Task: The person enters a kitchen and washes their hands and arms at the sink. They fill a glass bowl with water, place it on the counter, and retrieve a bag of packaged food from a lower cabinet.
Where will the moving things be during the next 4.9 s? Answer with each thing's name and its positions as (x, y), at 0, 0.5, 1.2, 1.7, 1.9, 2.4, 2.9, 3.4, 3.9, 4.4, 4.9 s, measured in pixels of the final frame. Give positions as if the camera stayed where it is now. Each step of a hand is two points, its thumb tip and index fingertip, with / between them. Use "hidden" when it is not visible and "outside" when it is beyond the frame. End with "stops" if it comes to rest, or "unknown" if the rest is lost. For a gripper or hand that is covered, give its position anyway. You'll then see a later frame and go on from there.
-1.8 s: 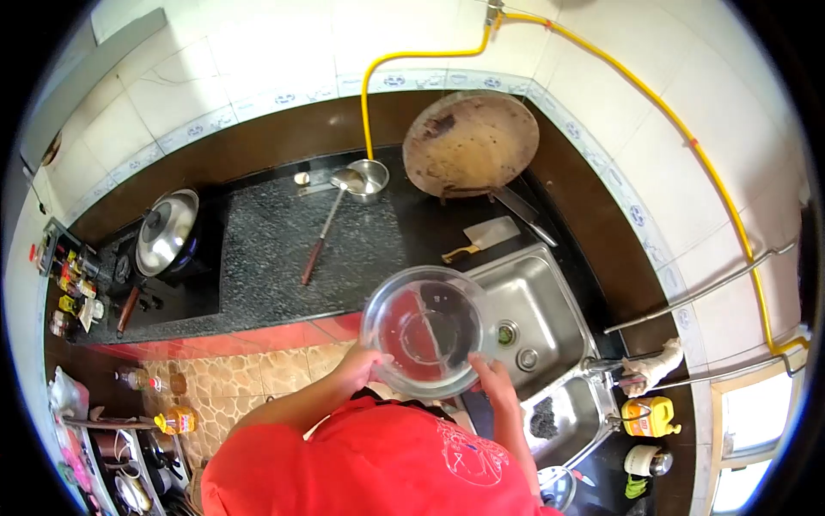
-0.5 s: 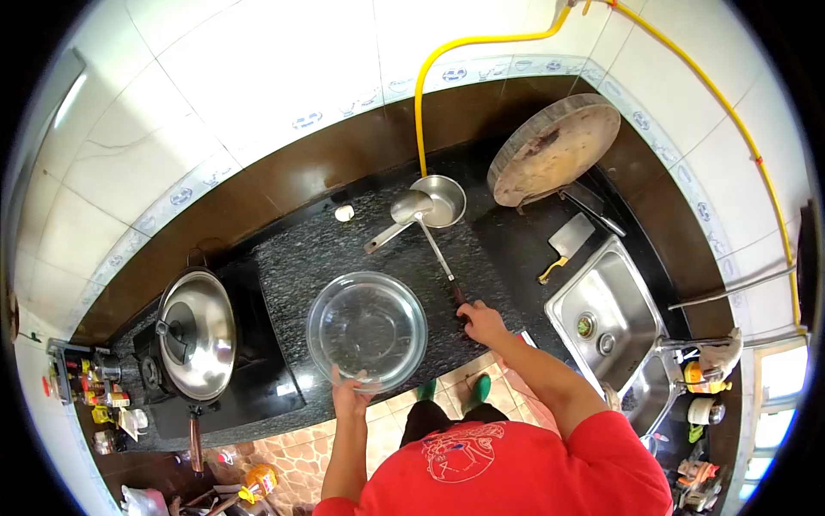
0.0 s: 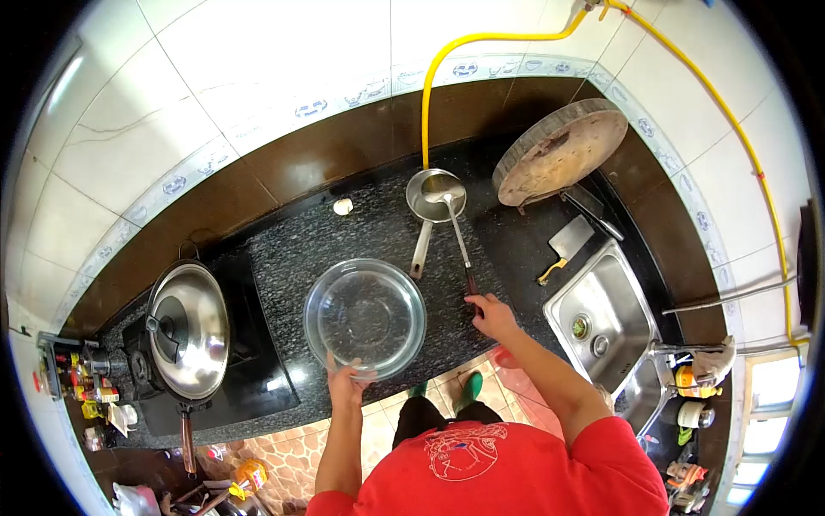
metal spatula with wooden handle: (460, 241) (458, 243) (460, 260) (461, 263) (461, 263) (461, 263) hidden hidden hidden hidden hidden
left hand: (355, 372)/(331, 352) (352, 365)/(347, 353) (382, 389)/(397, 390) (412, 381)/(408, 401) (441, 385)/(429, 408) (491, 464)/(508, 441) (507, 497)/(504, 491) outside outside outside outside
right hand: (478, 317)/(469, 300) (480, 313)/(469, 296) (492, 327)/(480, 312) (491, 377)/(490, 371) (493, 431)/(490, 425) outside outside outside outside outside outside

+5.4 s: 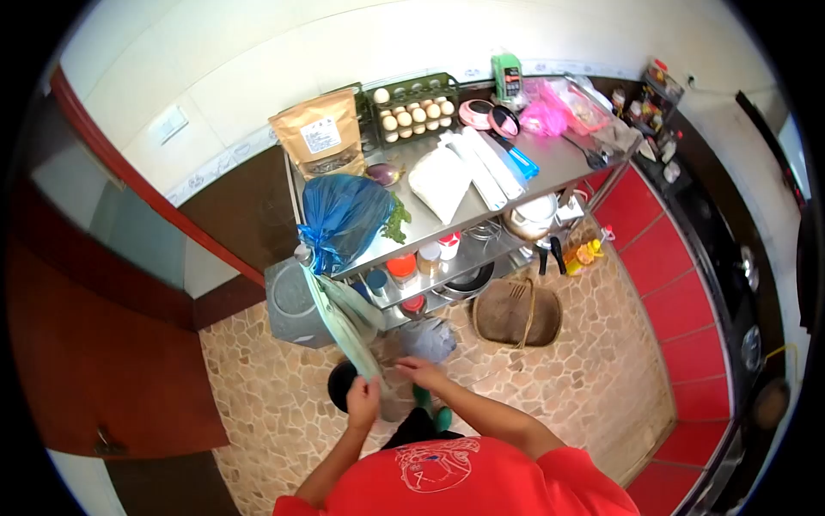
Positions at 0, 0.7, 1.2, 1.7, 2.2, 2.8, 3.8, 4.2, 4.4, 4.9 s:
light green towel: (346, 322) (343, 344) (364, 340) (337, 343) (346, 356) (342, 339) (321, 293) stops
left hand: (377, 380)/(376, 380) (386, 404)/(356, 372) (351, 386)/(367, 387) (360, 375)/(367, 368) (364, 382)/(370, 374) (348, 358)/(365, 351) (632, 474)/(631, 473) outside outside outside
right hand: (399, 368)/(395, 364) (350, 374)/(342, 374) (359, 364)/(350, 365) (362, 363)/(348, 366) (372, 381)/(382, 363) (355, 390)/(350, 384) (491, 384)/(471, 382) (547, 350)/(515, 360) (579, 360)/(546, 363) (649, 389)/(623, 379)

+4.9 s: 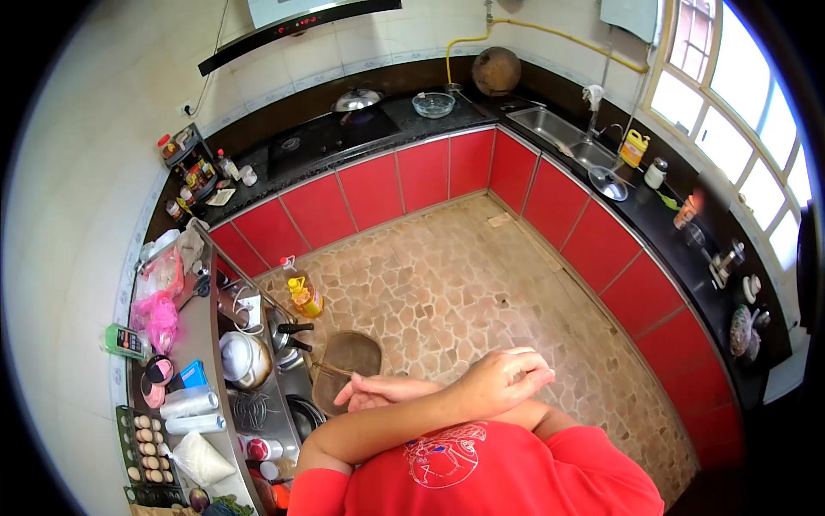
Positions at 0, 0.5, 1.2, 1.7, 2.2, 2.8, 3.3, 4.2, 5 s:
red cabinet door: (424, 175) (424, 175) (424, 175) (424, 175) (424, 175) (428, 171) (409, 179) (401, 174) (401, 174)
left hand: (548, 376)/(544, 375) (587, 222)/(586, 227) (548, 146)/(561, 158) (475, 129)/(483, 137) (431, 127)/(440, 133) (432, 140)/(439, 144) (418, 162)/(415, 165) (457, 193)/(452, 194) (461, 193)/(456, 195)
right hand: (358, 373)/(343, 403) (460, 228)/(441, 256) (567, 200)/(559, 201) (547, 163)/(543, 165) (508, 129)/(505, 133) (489, 126)/(487, 129) (462, 150)/(461, 154) (429, 185)/(433, 187) (418, 189)/(421, 191)

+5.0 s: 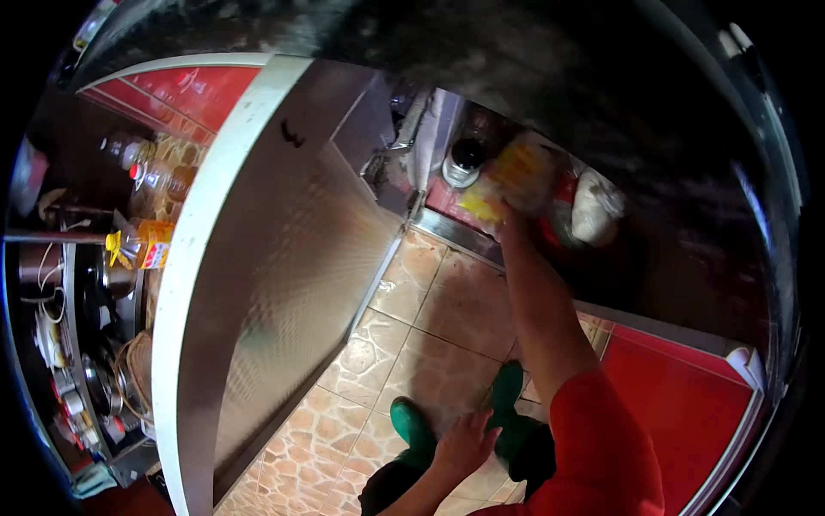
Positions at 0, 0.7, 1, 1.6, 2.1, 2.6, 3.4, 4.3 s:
red cabinet door: (277, 277) (277, 277) (277, 277) (277, 277) (310, 373) (622, 319) hidden hidden
plastic bag with yellow food package: (512, 178) (506, 177) (511, 186) (577, 412) hidden hidden hidden hidden
left hand: (498, 431)/(489, 409) (503, 434)/(494, 415) (509, 430)/(500, 412) (474, 500)/(473, 485) outside (693, 375)/(666, 353) unknown
right hand: (501, 192)/(504, 197) (490, 185)/(488, 181) (504, 194)/(500, 191) (546, 376)/(536, 352) unknown

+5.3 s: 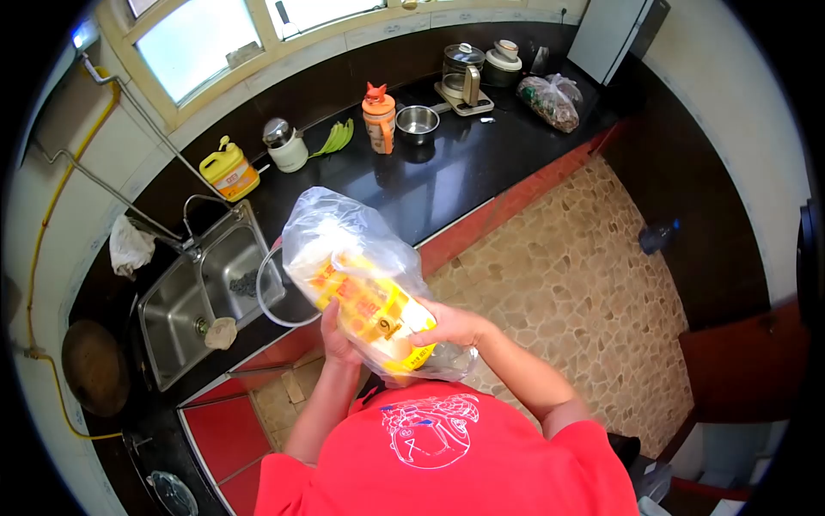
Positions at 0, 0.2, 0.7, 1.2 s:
plastic bag with yellow food package: (363, 286) (383, 227) (397, 148) (423, 182)
left hand: (331, 300)/(355, 277) (352, 234)/(374, 224) (345, 140)/(357, 137) (362, 188)/(370, 203)
right hand: (412, 338)/(394, 308) (419, 273)/(408, 249) (458, 183)/(442, 173) (492, 167)/(466, 164)

